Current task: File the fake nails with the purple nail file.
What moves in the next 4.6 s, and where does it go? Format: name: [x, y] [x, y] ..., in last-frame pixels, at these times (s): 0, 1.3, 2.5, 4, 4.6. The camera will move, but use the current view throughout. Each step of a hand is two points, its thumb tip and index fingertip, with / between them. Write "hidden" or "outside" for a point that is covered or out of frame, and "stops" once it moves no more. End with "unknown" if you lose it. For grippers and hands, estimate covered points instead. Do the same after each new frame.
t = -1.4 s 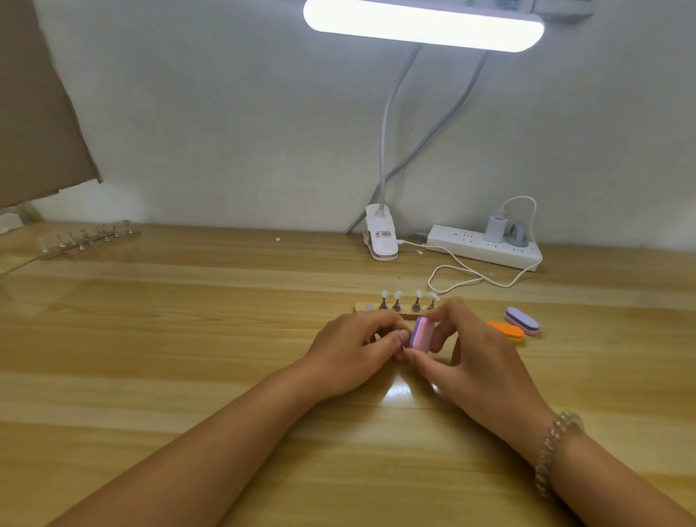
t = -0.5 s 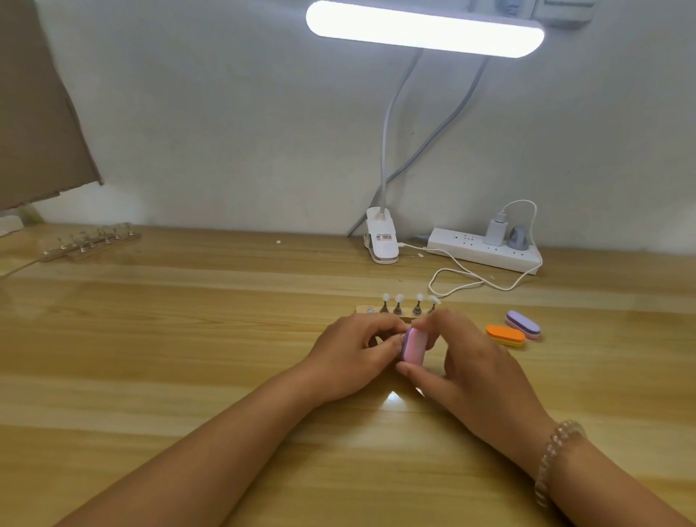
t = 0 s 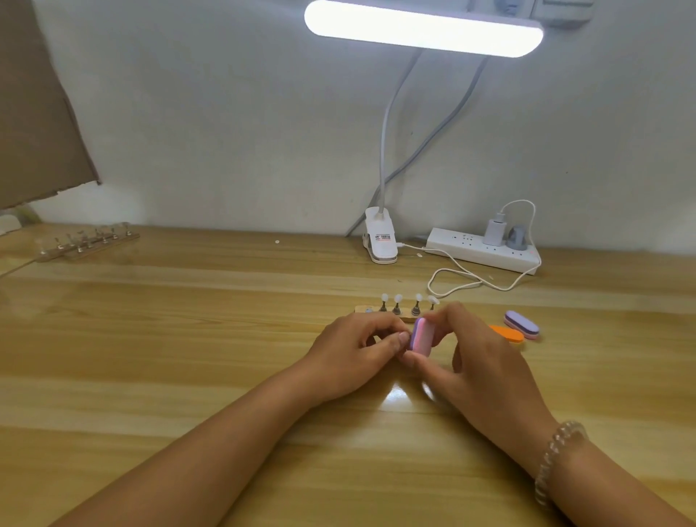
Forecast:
pink and purple nail file block: [421, 337] [428, 329] [442, 318] [421, 331] [414, 338]
right hand: [405, 363]/[422, 334] [409, 341]/[433, 332] [427, 326]/[443, 317] [404, 346]/[424, 332] [400, 350]/[422, 339]

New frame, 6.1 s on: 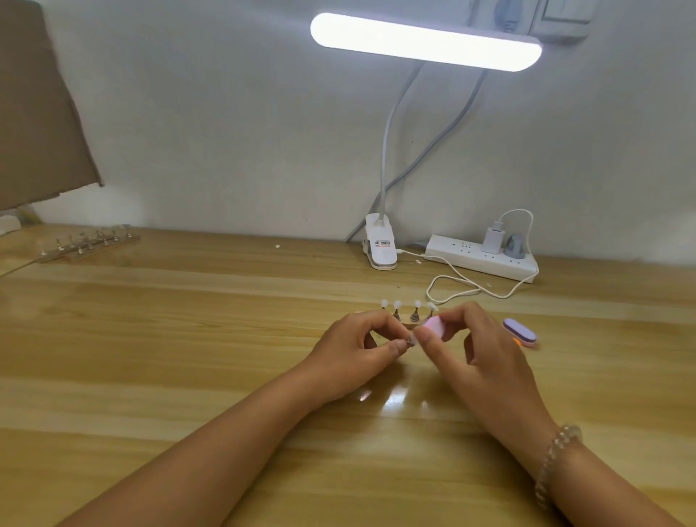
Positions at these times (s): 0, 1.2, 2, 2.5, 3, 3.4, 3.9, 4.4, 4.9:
pink and purple nail file block: [433, 328] [419, 336] [432, 325] [421, 334] [416, 348] [422, 335] [428, 326] [415, 335] [430, 323]
left hand: [406, 343]/[412, 344] [396, 339]/[410, 344] [401, 336]/[413, 346] [408, 343]/[421, 354] [405, 338]/[417, 345] [404, 339]/[417, 349] [403, 339]/[415, 348] [397, 337]/[412, 345] [400, 338]/[412, 338]
right hand: [418, 339]/[433, 334] [404, 353]/[420, 334] [413, 342]/[431, 320] [406, 356]/[419, 326] [400, 371]/[415, 340] [405, 352]/[421, 331] [415, 342]/[426, 329] [402, 356]/[415, 332] [418, 342]/[424, 310]

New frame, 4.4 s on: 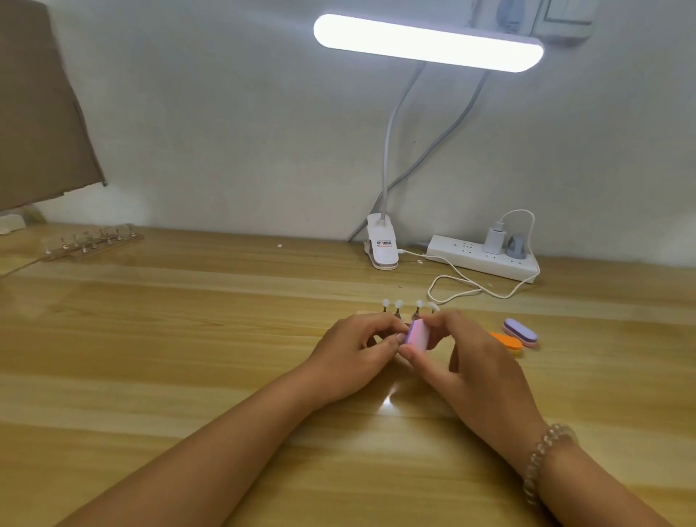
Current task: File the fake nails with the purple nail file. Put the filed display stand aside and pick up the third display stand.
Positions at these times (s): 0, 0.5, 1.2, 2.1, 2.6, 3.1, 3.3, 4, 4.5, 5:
pink and purple nail file block: [416, 335] [432, 323] [440, 319] [415, 352] [415, 352] [415, 352] [415, 352] [539, 396] [619, 351] [617, 353]
wooden fake nail display stand: [401, 317] [401, 317] [401, 317] [401, 317] [397, 326] [397, 328] [401, 318] outside outside outside
fake nail on metal peg: [409, 337] [409, 334] [408, 331] [363, 307] [370, 308] [370, 307] [378, 296] outside hidden hidden
left hand: [399, 337]/[414, 345] [402, 338]/[414, 338] [404, 334]/[408, 335] [368, 305]/[364, 310] [371, 307]/[369, 305] [375, 308]/[368, 302] [367, 312]/[359, 296] [576, 409]/[530, 392] [646, 342]/[611, 342] [640, 339]/[597, 337]
right hand: [403, 355]/[417, 332] [419, 342]/[426, 310] [428, 337]/[432, 306] [445, 330]/[451, 304] [434, 325]/[434, 316] [429, 329]/[431, 322] [435, 325]/[438, 319] outside outside outside

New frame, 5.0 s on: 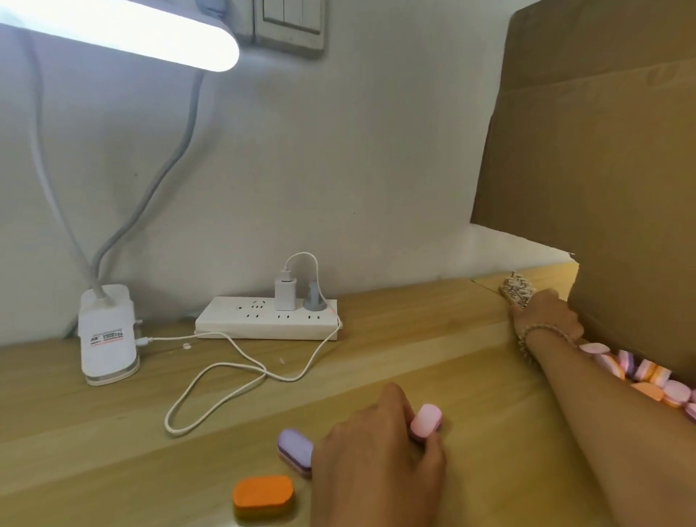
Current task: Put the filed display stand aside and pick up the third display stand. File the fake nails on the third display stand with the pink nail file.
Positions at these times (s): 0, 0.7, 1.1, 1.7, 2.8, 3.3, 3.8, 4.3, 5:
pink and purple nail file block: [425, 420] [398, 376] [143, 448] hidden hidden [201, 504] outside outside outside
wooden fake nail display stand: [515, 293] [552, 300] hidden hidden hidden hidden hidden hidden hidden
left hand: [437, 408]/[398, 412] [414, 393]/[388, 391] outside unknown
right hand: [518, 306]/[542, 309] [420, 332]/[418, 354] [73, 477]/[55, 479] outside [25, 483]/[0, 481] outside outside outside outside

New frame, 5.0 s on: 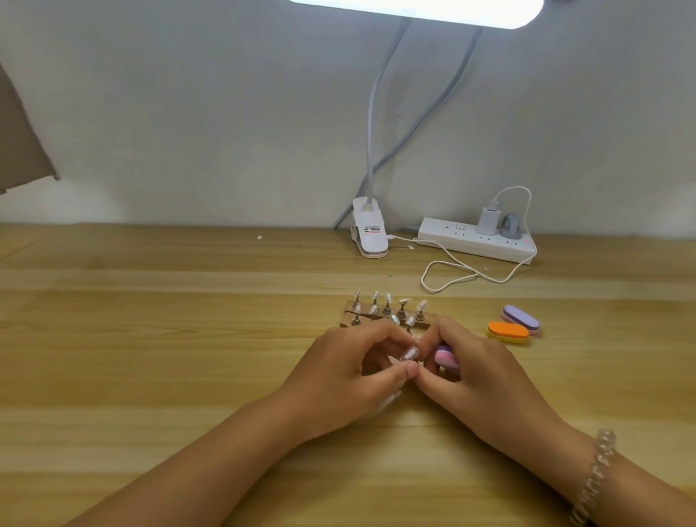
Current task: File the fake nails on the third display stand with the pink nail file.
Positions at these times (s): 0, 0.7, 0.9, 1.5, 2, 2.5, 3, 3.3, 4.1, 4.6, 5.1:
pink and purple nail file block: [447, 356] [443, 338] [445, 341] [409, 340] [404, 340] [417, 337] [413, 347] [415, 346] [422, 341] [423, 337] [419, 342]
wooden fake nail display stand: [401, 335] [398, 327] [390, 325] stops
fake nail on metal peg: [409, 355] [403, 352] [403, 353] [393, 335] [399, 344] [405, 353] [396, 358] [397, 357] [402, 353] [403, 352] hidden
left hand: [415, 368]/[418, 351] [412, 360]/[402, 358] [409, 361]/[407, 357] [395, 346]/[404, 342] [392, 347]/[402, 345] [405, 358]/[419, 362] [407, 358]/[418, 364] [404, 361]/[416, 367] [404, 359]/[417, 361] stops
right hand: [407, 370]/[420, 361] [438, 344]/[410, 320] [435, 341]/[436, 326] [421, 357]/[395, 305] [408, 358]/[394, 323] [411, 349]/[413, 332] [409, 364]/[415, 346] [404, 366]/[419, 346] [405, 361]/[428, 341] [409, 357]/[426, 332] [407, 358]/[423, 336]

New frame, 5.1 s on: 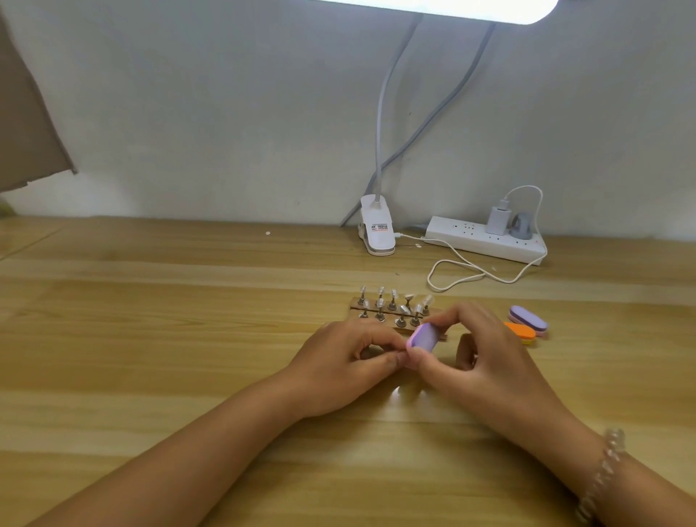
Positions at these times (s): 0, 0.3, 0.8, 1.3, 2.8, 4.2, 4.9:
pink and purple nail file block: [422, 339] [425, 335] [414, 348] [411, 356] [419, 343] [409, 351] [414, 344]
right hand: [409, 355]/[426, 333] [411, 354]/[425, 330] [403, 365]/[420, 343] [399, 379]/[413, 349] [405, 362]/[422, 343] [398, 370]/[414, 348] [403, 361]/[419, 342]

